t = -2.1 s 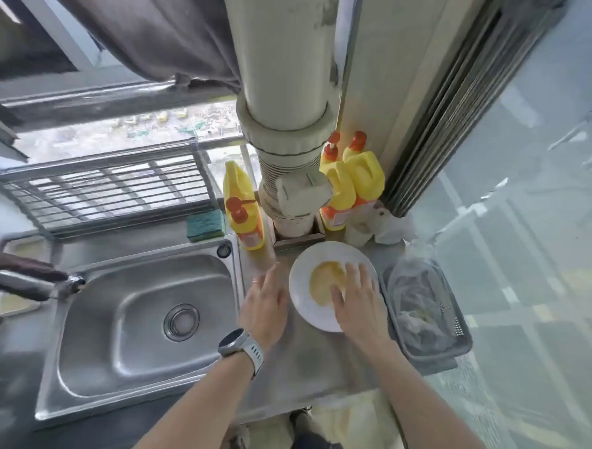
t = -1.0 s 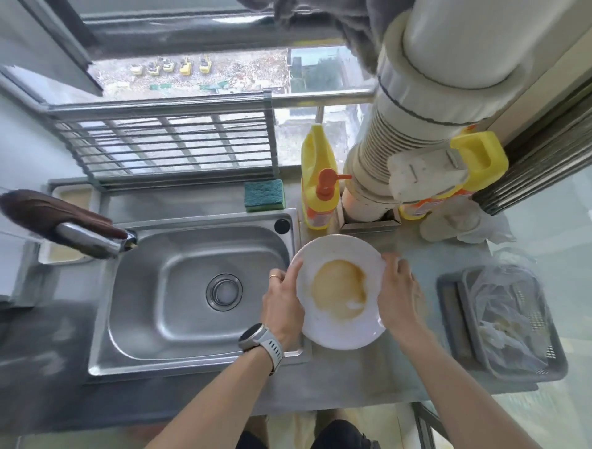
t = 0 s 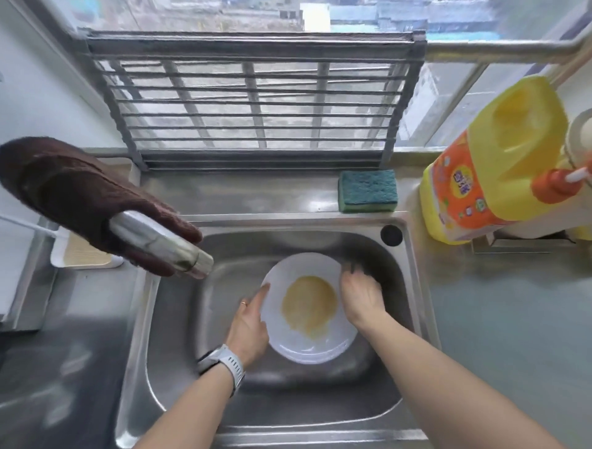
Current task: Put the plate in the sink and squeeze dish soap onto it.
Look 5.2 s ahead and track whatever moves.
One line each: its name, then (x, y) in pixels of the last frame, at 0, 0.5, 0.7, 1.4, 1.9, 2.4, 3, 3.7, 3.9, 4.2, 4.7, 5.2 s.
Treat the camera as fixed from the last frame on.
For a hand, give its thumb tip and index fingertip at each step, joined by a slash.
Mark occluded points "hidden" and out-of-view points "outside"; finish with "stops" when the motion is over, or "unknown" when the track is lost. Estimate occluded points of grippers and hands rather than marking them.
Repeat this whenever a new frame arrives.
white plate: (309, 307) (319, 309) (322, 311) stops
yellow dish soap bottle with orange pump: (495, 167) (495, 167) (495, 167) (472, 177) (348, 234) (251, 342) (265, 341) (262, 344) (260, 341) (251, 340) (430, 300) (566, 333)
left hand: (256, 325)/(263, 284) (272, 333)/(274, 294) (293, 315)/(290, 283) (591, 105)/(535, 137) (449, 199)/(408, 228) (256, 341)/(243, 358) (263, 327)/(252, 349) (267, 325)/(256, 347) (265, 325)/(256, 347) (258, 344)/(249, 368) outside outside
right hand: (360, 283)/(351, 264) (368, 276)/(361, 269) (377, 313)/(365, 291) outside (499, 318)/(536, 271) (283, 397)/(279, 373) (295, 359)/(291, 352) (296, 353)/(288, 349) (295, 355)/(287, 351) (284, 394)/(289, 374) outside outside

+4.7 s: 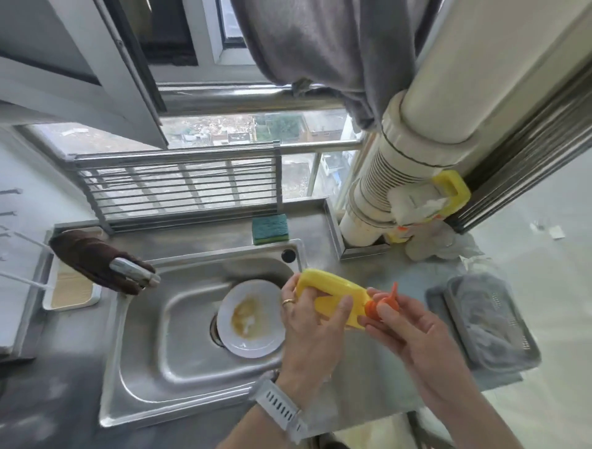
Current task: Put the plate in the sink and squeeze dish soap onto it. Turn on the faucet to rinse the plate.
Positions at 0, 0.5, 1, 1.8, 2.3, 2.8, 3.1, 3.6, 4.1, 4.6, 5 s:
yellow dish soap bottle with orange pump: (335, 298) (433, 307) (430, 319) stops
left hand: (354, 296)/(339, 296) (459, 318)/(444, 303) (290, 320)/(286, 312) (148, 287)/(148, 291) (137, 295)/(134, 282) (138, 302)/(136, 300) (153, 296)/(145, 291) (196, 326)/(200, 327) (218, 343)/(219, 348) (213, 347)/(211, 345) (213, 343)/(210, 341)
right hand: (380, 313)/(372, 302) (508, 299)/(489, 291) (392, 298)/(407, 290) (149, 285)/(153, 282) (145, 284)/(148, 279) (150, 285)/(148, 280) (144, 287)/(149, 287) (226, 328)/(224, 332) (276, 325)/(285, 322) (267, 334)/(273, 331) (253, 252)/(257, 234)

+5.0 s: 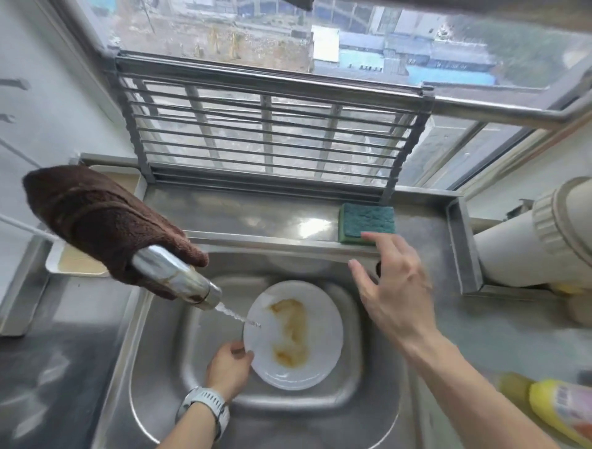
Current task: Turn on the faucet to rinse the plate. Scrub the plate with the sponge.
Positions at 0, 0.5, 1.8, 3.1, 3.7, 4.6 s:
white plate: (293, 335) (293, 335) (289, 342) (284, 340) (290, 344) (282, 344)
green sponge: (366, 223) (360, 219) (287, 352) (271, 325) (288, 353) (272, 317)
left hand: (251, 355)/(247, 350) (251, 358)/(248, 352) (256, 370)/(252, 358) (257, 364)/(255, 349) (258, 368)/(260, 333) (255, 362)/(260, 337)
right hand: (354, 261)/(364, 233) (363, 239)/(360, 201) (309, 381)/(301, 355) (290, 338)/(284, 321) (300, 369)/(296, 348) (283, 329)/(281, 310)

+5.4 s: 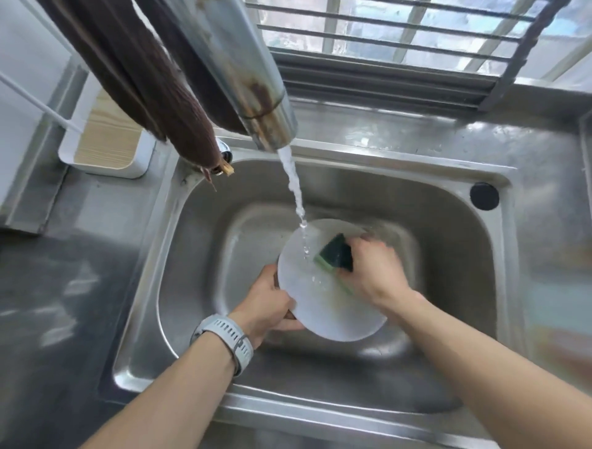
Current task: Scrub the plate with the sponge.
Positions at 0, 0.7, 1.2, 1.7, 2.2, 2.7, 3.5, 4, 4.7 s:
white plate: (333, 280) (331, 280) (336, 283) (337, 282) (329, 279) (331, 285) (328, 282) (332, 281) (343, 290)
green sponge: (336, 255) (329, 246) (340, 291) (301, 270) (335, 242) (347, 285) (354, 275) (327, 307) (316, 270)
left hand: (293, 306)/(297, 270) (292, 306)/(295, 270) (296, 310)/(301, 271) (299, 309)/(298, 270) (293, 301)/(295, 262) (290, 298)/(297, 268) (292, 294)/(295, 260) (287, 259)/(298, 260) (291, 260)/(311, 265)
right hand: (336, 268)/(347, 253) (328, 257)/(342, 238) (339, 299)/(352, 268) (297, 276)/(312, 250) (337, 255)/(345, 225) (350, 295)/(354, 264) (353, 284)/(363, 251) (329, 319)/(333, 286) (311, 278)/(324, 254)

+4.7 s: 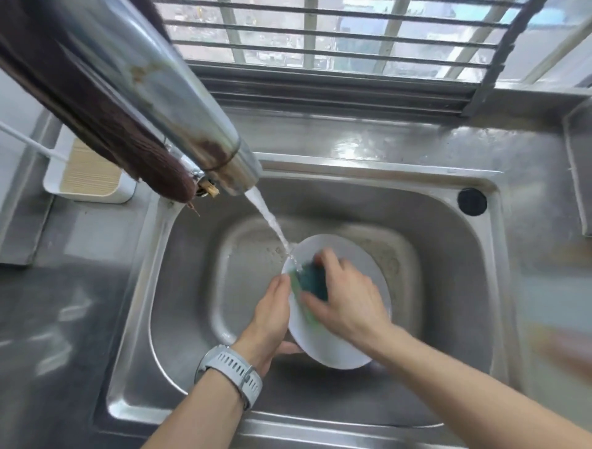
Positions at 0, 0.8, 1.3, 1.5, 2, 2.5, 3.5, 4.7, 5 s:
white plate: (337, 302) (335, 310) (329, 302) (334, 304) (318, 288) (324, 333) (330, 297) (298, 271) (310, 266)
green sponge: (309, 283) (337, 254) (371, 322) (367, 267) (362, 266) (344, 263) (289, 278) (305, 242) (371, 243)
left hand: (283, 274)/(304, 278) (280, 271)/(298, 268) (282, 266)/(292, 263) (306, 296)/(299, 265) (300, 287)/(306, 293) (287, 329)/(305, 320) (261, 263)/(289, 261) (286, 261)/(305, 247) (323, 321)/(342, 268)
right hand: (304, 291)/(317, 266) (329, 258)/(343, 238) (361, 334)/(363, 295) (353, 267)/(366, 237) (340, 279)/(344, 219) (327, 257)/(328, 246) (275, 305)/(284, 246) (291, 255)/(299, 221) (341, 223)/(342, 224)

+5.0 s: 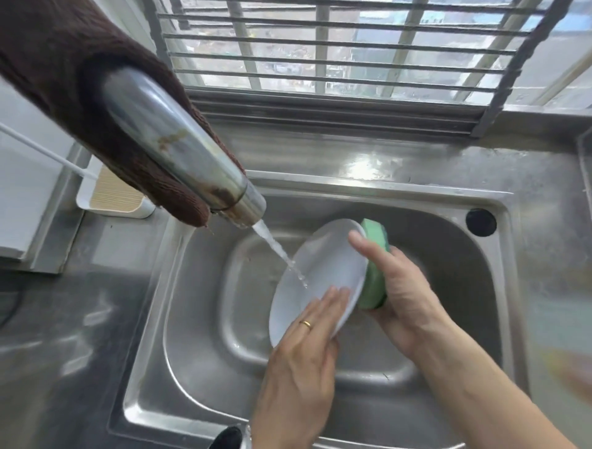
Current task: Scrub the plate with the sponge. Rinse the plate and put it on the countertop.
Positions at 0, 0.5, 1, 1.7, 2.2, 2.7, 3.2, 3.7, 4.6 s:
white plate: (316, 282) (330, 299) (324, 316) (313, 290) (292, 314) (299, 339) (317, 306) (327, 308) (340, 289)
green sponge: (374, 264) (411, 273) (352, 253) (321, 327) (319, 285) (390, 283) (412, 298) (412, 298) hidden
left hand: (328, 337)/(347, 286) (279, 292)/(266, 281) (268, 287)/(281, 272) (255, 280)/(262, 267) (239, 293)/(252, 287) (261, 330)/(255, 316) (242, 280)/(266, 282) (249, 280)/(273, 280) (281, 250)/(290, 268)
right hand: (347, 242)/(349, 242) (385, 298)/(365, 260) (347, 251)/(362, 234) (319, 347)/(311, 290) (306, 296)/(313, 253) (391, 292)/(394, 269) (310, 304)/(314, 256) (299, 347)/(294, 292) (400, 269)/(389, 260)

